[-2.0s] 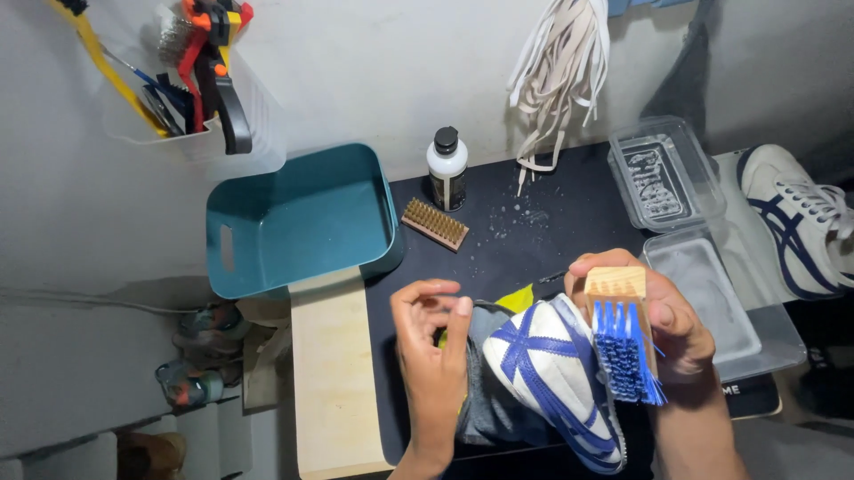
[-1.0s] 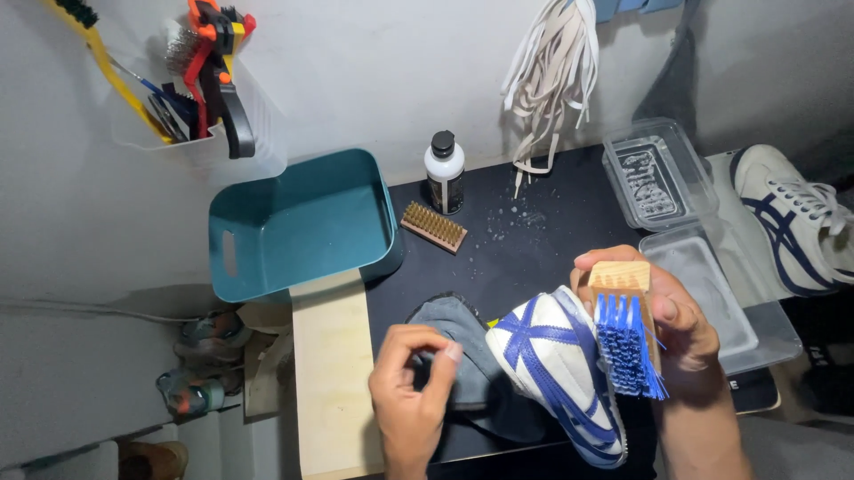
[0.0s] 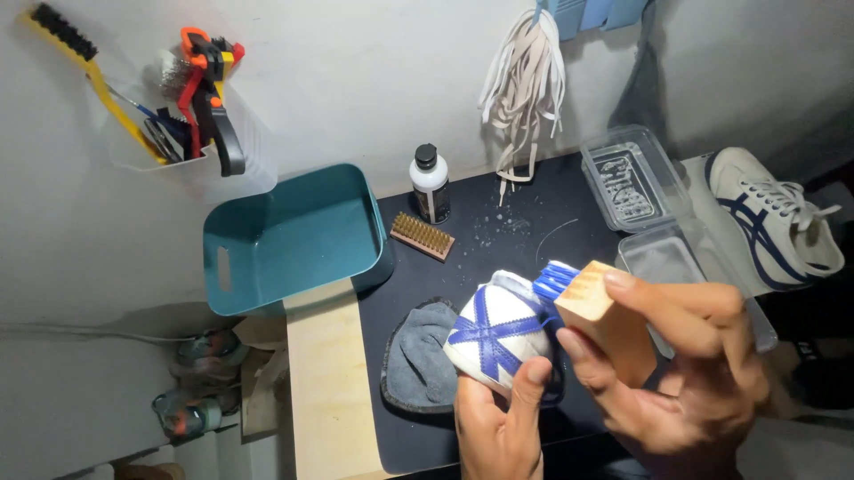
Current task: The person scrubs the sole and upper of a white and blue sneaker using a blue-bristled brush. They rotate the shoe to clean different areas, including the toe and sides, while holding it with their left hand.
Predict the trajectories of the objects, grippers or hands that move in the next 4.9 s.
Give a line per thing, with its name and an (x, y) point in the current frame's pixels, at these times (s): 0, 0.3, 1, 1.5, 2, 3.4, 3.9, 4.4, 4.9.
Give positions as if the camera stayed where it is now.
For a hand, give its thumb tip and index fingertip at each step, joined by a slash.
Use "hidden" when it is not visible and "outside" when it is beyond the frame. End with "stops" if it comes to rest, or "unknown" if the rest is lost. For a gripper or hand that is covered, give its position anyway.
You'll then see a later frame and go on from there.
white and blue sneaker without laces: (507, 340) (487, 323) (501, 326) (510, 322) (541, 344) (545, 355) (538, 352) (541, 363) (512, 360)
wooden brush with blue bristles: (598, 320) (569, 344) (584, 318) (572, 316) (653, 300) (598, 326) (587, 379) (600, 345) (566, 394)
left hand: (540, 361)/(507, 323) (485, 329)/(486, 316) (514, 322)/(509, 303) (493, 289)/(502, 290) (541, 300)/(547, 294) (547, 292)/(558, 291) (535, 292)/(543, 296) (540, 305)/(547, 298) (498, 282)/(512, 280)
right hand: (562, 326)/(623, 292) (548, 355)/(586, 326) (561, 316)/(605, 281) (553, 314)/(583, 277) (646, 289)/(706, 246) (585, 305)/(619, 276) (577, 367)/(600, 336) (589, 330)/(622, 293) (554, 381)/(572, 345)

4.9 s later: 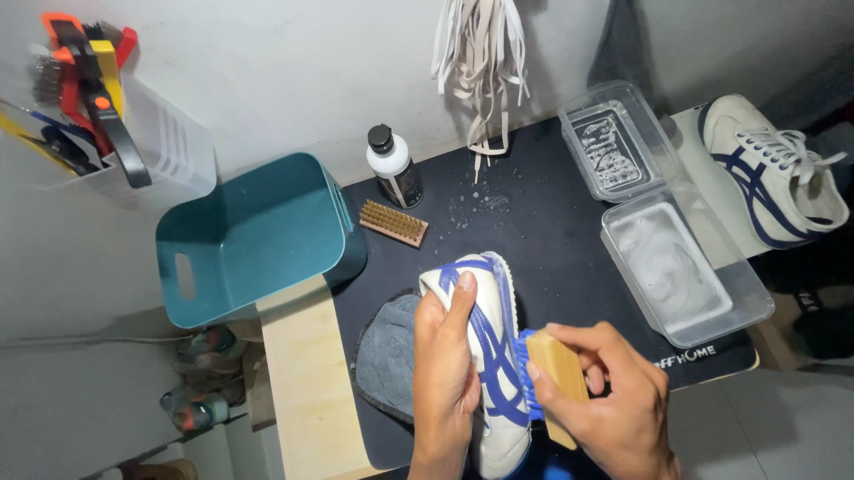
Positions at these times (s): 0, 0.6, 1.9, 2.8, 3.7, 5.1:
white and blue sneaker without laces: (488, 355) (489, 351) (508, 363) (504, 359) (539, 327) (514, 340)
wooden brush with blue bristles: (550, 384) (535, 348) (556, 288) (552, 311) (668, 393) (658, 374)
left hand: (469, 272)/(486, 267) (464, 267)/(478, 266) (501, 292)/(511, 275) (492, 286)/(507, 268) (583, 342)/(569, 348) (597, 391)/(553, 390)
right hand: (538, 371)/(554, 332) (523, 334)/(537, 297) (541, 261)/(569, 228) (537, 298)/(558, 256) (641, 384)/(701, 383) (635, 357)/(689, 312)

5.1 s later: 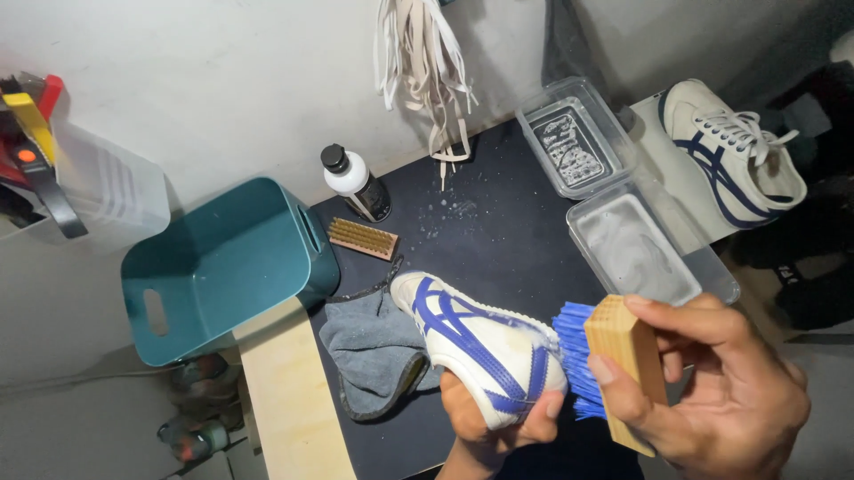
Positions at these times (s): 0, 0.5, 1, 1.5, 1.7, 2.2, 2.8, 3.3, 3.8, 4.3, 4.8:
white and blue sneaker without laces: (480, 347) (499, 357) (462, 382) (437, 399) (436, 400) (433, 381) (416, 386) (423, 389) (418, 369) (420, 366) (405, 378)
wooden brush with blue bristles: (614, 371) (675, 406) (558, 444) (558, 402) (538, 377) (568, 409) (542, 422) (546, 377) (549, 407) (529, 343) (556, 326)
left hand: (563, 390)/(521, 393) (611, 396)/(590, 383) unknown
right hand: (592, 356)/(638, 306) (671, 407)/(716, 355) (619, 465)/(588, 423) (541, 382)/(567, 345) (522, 370)/(536, 314) (557, 405)/(574, 358) (536, 418)/(549, 371) (547, 374)/(572, 319) (549, 399)/(555, 351) (543, 337)/(536, 276) (572, 354)/(586, 284)

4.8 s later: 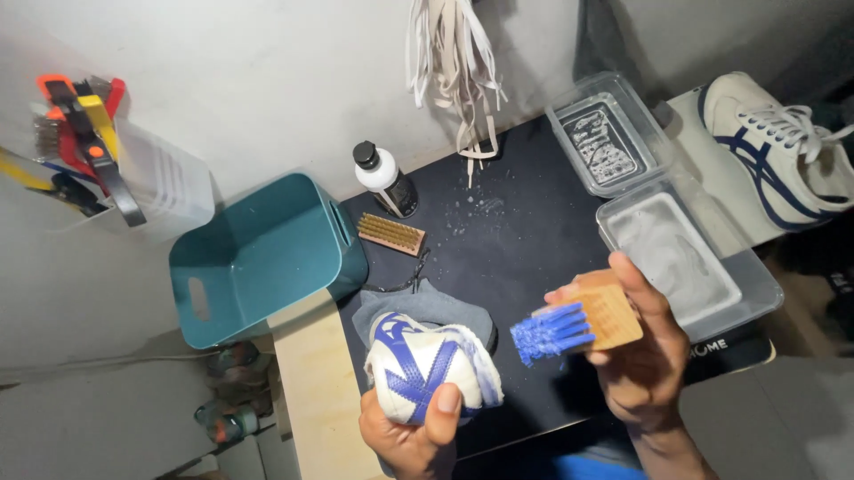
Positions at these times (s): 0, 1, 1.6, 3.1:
white and blue sneaker without laces: (427, 367) (439, 345) (464, 364) (455, 340)
wooden brush with blue bristles: (579, 323) (558, 340) (579, 336) (581, 346)
left hand: (462, 385)/(435, 384) (484, 348)/(468, 393) (507, 376)/(466, 375) (517, 352)/(518, 364)
right hand: (594, 351)/(612, 282) (583, 345)/(574, 325) (590, 309)/(571, 254) (564, 347)/(581, 298)

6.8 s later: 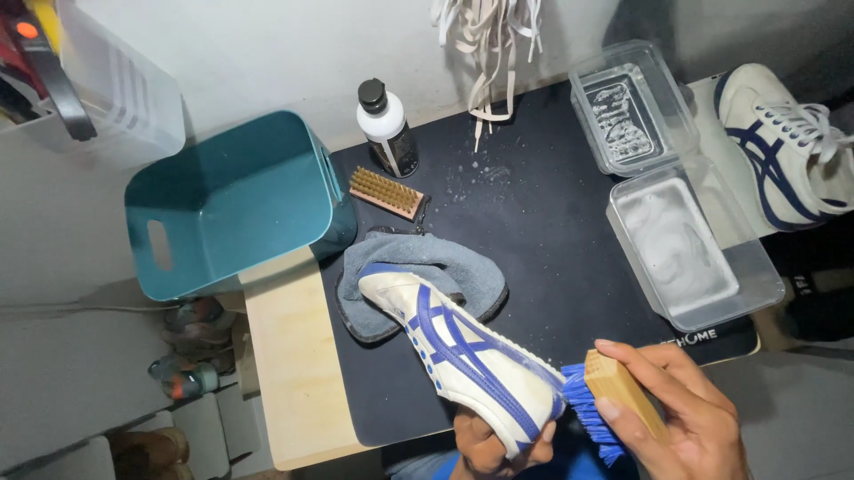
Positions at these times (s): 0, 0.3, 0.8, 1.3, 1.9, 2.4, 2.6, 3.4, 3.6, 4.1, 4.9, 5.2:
white and blue sneaker without laces: (464, 357) (457, 362) (459, 348) (448, 341) (444, 359) (452, 355) (443, 361) (441, 367) (444, 365) (443, 361) (450, 359) (454, 356)
wooden brush with blue bristles: (614, 403) (556, 364) (579, 365) (591, 388) (534, 348) (602, 407) (558, 393) (513, 397) (484, 365) (498, 378) (437, 306) (516, 379)
left hand: (545, 422)/(531, 424) (534, 429)/(504, 440) (536, 413)/(493, 423) (513, 399)/(451, 395) (515, 423)/(517, 433) (519, 419)/(520, 432) (517, 439)/(489, 427) (457, 408)/(453, 388) (460, 409)/(465, 398) (457, 404)/(469, 404) (465, 403)/(475, 404) (468, 397)/(479, 399)
right hand: (604, 398)/(599, 346) (538, 361)/(527, 309) (561, 358)/(567, 304) (597, 391)/(606, 343) (528, 350)/(526, 293) (594, 403)/(598, 353) (557, 391)/(547, 339) (498, 392)/(491, 344) (471, 363)/(465, 316) (491, 376)/(484, 332) (427, 301)/(433, 263) (507, 382)/(498, 337)

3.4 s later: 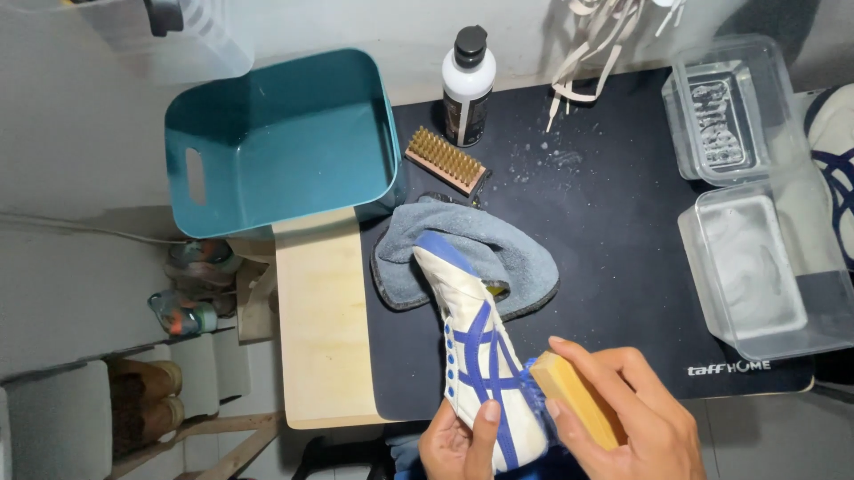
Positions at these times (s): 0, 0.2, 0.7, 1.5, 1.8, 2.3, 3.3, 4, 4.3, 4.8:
white and blue sneaker without laces: (480, 352) (484, 350) (483, 346) (491, 345) (495, 344) stops
wooden brush with blue bristles: (571, 400) (547, 362) (557, 377) (511, 292) (572, 381) (555, 357) (611, 424) (510, 269) (501, 260) (604, 386)
left hand: (496, 398)/(488, 375) (499, 399)/(501, 388) (497, 394)/(504, 395) (506, 394)/(510, 396) (509, 388)/(515, 391) stops
right hand: (555, 392)/(552, 340) (531, 357)/(532, 307) (548, 374)/(545, 326) (501, 286)/(514, 245) (561, 382)/(557, 333) (538, 346)/(543, 309) (604, 425)/(595, 376) (497, 259)/(499, 213) (487, 255)/(483, 204) (596, 378)/(599, 331)

